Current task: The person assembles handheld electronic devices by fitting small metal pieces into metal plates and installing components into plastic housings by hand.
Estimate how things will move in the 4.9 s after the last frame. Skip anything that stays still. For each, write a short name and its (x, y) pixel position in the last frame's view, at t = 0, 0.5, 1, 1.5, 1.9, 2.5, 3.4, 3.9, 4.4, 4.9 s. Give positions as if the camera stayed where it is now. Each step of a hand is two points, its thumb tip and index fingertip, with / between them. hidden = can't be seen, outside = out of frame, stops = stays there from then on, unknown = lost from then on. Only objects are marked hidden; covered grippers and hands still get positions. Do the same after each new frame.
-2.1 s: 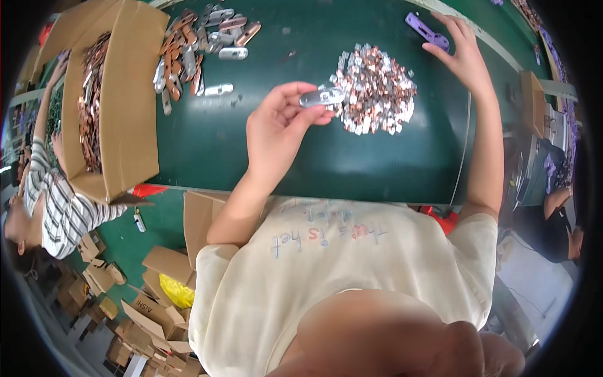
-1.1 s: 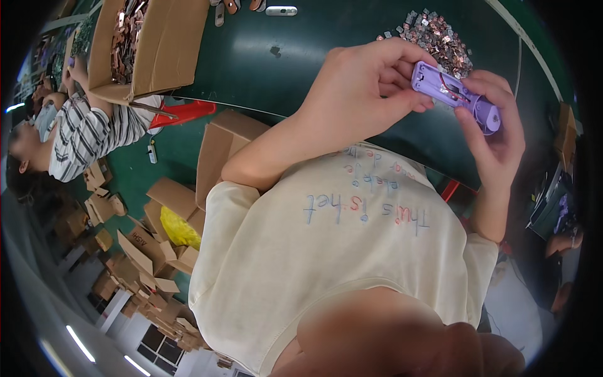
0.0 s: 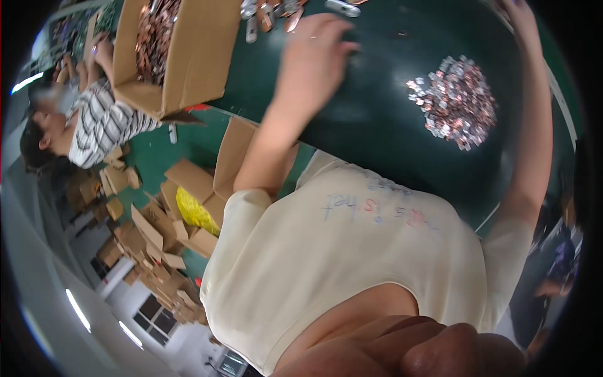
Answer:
silver oblong metal plate: (343, 8) (351, 40) (410, 69) (446, 102) (423, 69) (406, 66) (427, 110) hidden hidden hidden
purple plastic housing: hidden hidden hidden hidden hidden (523, 28) (465, 122) (462, 128) (451, 126) hidden
left hand: (354, 48)/(351, 31) (343, 48)/(345, 41) (403, 81)/(403, 60) (438, 111)/(447, 92) (417, 83)/(418, 60) (402, 78)/(398, 55) (424, 125)/(435, 93) (428, 126)/(439, 102) (421, 110)/(420, 93) (330, 23)/(338, 11)
right hand: outside (425, 79)/(424, 69) (453, 98)/(450, 81) (463, 115)/(466, 95) (469, 35)/(464, 18) (524, 32)/(525, 20) (468, 137)/(481, 114) (463, 140)/(469, 116) (442, 130)/(459, 116) unknown

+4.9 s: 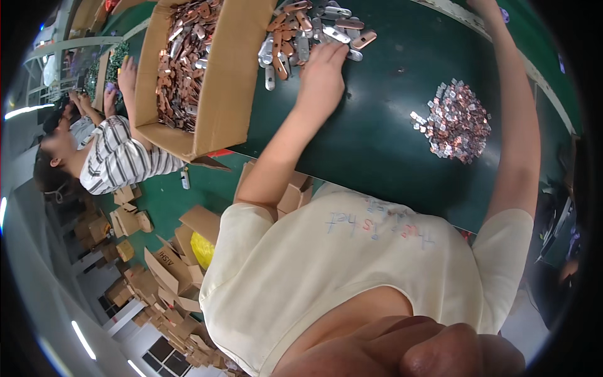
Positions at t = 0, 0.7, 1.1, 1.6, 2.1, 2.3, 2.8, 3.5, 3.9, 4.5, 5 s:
silver oblong metal plate: (351, 54) hidden hidden hidden (356, 77) (356, 77) (356, 77) (414, 102) (458, 131) (464, 138) (444, 106)
left hand: (340, 60)/(346, 49) (401, 221)/(403, 209) (396, 239)/(407, 230) (392, 218)/(389, 210) (366, 197)/(368, 191) (378, 205)/(393, 206) (338, 159)/(347, 156) (405, 106)/(411, 103) (435, 128)/(448, 123) (453, 138)/(459, 120) (436, 110)/(440, 92)
right hand: outside (475, 154)/(475, 149) (477, 145)/(477, 138) (463, 123)/(463, 113) (417, 106)/(421, 98) (416, 102)/(419, 94) (450, 146)/(446, 125) (472, 160)/(470, 145) (479, 159)/(480, 143) (475, 148)/(477, 137) (472, 107)/(466, 79)

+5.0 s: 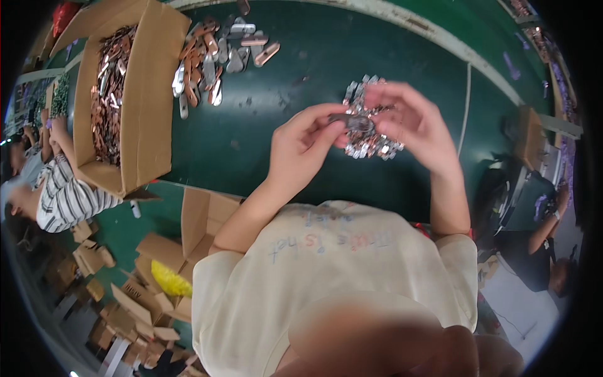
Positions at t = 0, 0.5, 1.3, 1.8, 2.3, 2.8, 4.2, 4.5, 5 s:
silver oblong metal plate: (351, 122) (320, 122) (358, 131) (363, 101) (366, 78) (367, 59) hidden hidden hidden
purple plastic housing: hidden outside (452, 90) (378, 151) (372, 159) (372, 61) hidden hidden hidden
silver oblong metal plate: hidden hidden hidden hidden hidden hidden (332, 163) (344, 172) (348, 148)
left hand: (341, 128)/(344, 108) (313, 137)/(310, 114) (349, 147)/(350, 120) (348, 161)/(352, 132) (346, 160)/(347, 144) (324, 114)/(306, 91) (320, 167)/(321, 151) (340, 180)/(341, 161) (339, 157)/(341, 135)
right hand: (382, 118)/(374, 89) outside (450, 100)/(452, 85) (383, 162)/(391, 138) (368, 171)/(371, 149) (370, 71)/(378, 59) (372, 178)/(368, 160) (366, 177)/(364, 164) (431, 51)/(429, 33)

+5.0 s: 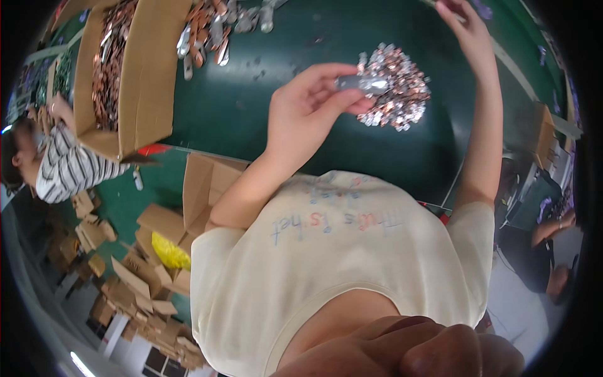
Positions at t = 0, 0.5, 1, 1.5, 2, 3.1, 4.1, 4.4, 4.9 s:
silver oblong metal plate: (363, 84) (344, 80) hidden hidden hidden hidden hidden hidden hidden
purple plastic housing: (481, 8) (440, 3) (377, 100) (379, 105) outside hidden hidden hidden hidden
silver oblong metal plate: hidden hidden hidden hidden hidden hidden (362, 81) (349, 63) (312, 52)
left hand: (354, 93)/(355, 71) (337, 94)/(335, 71) (352, 109)/(355, 81) (352, 105)/(352, 89) (332, 41)/(302, 3) (295, 63)/(281, 57) (357, 93)/(356, 70) (340, 71)/(339, 53) (312, 60)/(306, 47)
right hand: (443, 9)/outside (441, 13)/outside (385, 111)/(387, 83) (377, 119)/(385, 91) outside (353, 72)/(350, 66) (380, 88)/(374, 68) (418, 40)/(415, 31) (428, 41)/(427, 41)

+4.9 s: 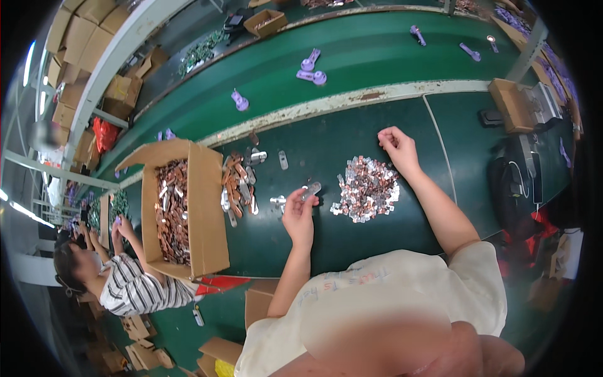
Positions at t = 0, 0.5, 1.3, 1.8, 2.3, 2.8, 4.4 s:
silver oblong metal plate: (310, 191) (305, 190) (304, 193) (314, 191) (338, 205) hidden hidden
purple plastic housing: (417, 35) (417, 35) (395, 43) (421, 152) (413, 155) (342, 220) hidden
left hand: (312, 197)/(305, 190) (305, 196)/(300, 188) (306, 198)/(299, 191) (313, 198)/(307, 189) (336, 217)/(331, 201) (342, 228)/(340, 207) (297, 202)/(295, 198)
right hand: (381, 137)/(381, 137) (374, 138)/(376, 136) (395, 47)/(398, 44) (411, 150)/(403, 140) (420, 161)/(419, 150) (367, 218)/(358, 202) (342, 176)/(340, 171)

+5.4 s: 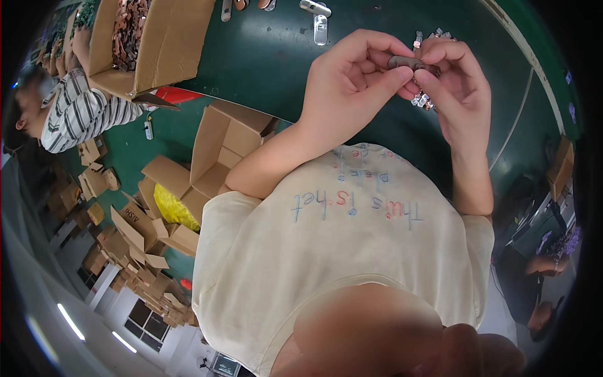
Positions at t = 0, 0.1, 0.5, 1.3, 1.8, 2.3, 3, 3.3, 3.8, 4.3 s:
silver oblong metal plate: (413, 66) (413, 69) (412, 57) (377, 35) (388, 51) (402, 70) (378, 42) (368, 34) (370, 38) (397, 80)
left hand: (407, 74)/(408, 49) (407, 79)/(411, 53) (396, 67)/(399, 44) (367, 40)/(365, 26) (380, 58)/(380, 42) (392, 75)/(394, 58) (369, 49)/(366, 33) (358, 42)/(351, 27) (360, 45)/(353, 29) (379, 83)/(384, 64)
right hand: (421, 76)/(425, 55) (423, 81)/(428, 59) (451, 69)/(449, 34) (477, 45)/(479, 42) (481, 48)/(483, 46) (486, 49)/(487, 47) (481, 42)/(483, 40) unknown

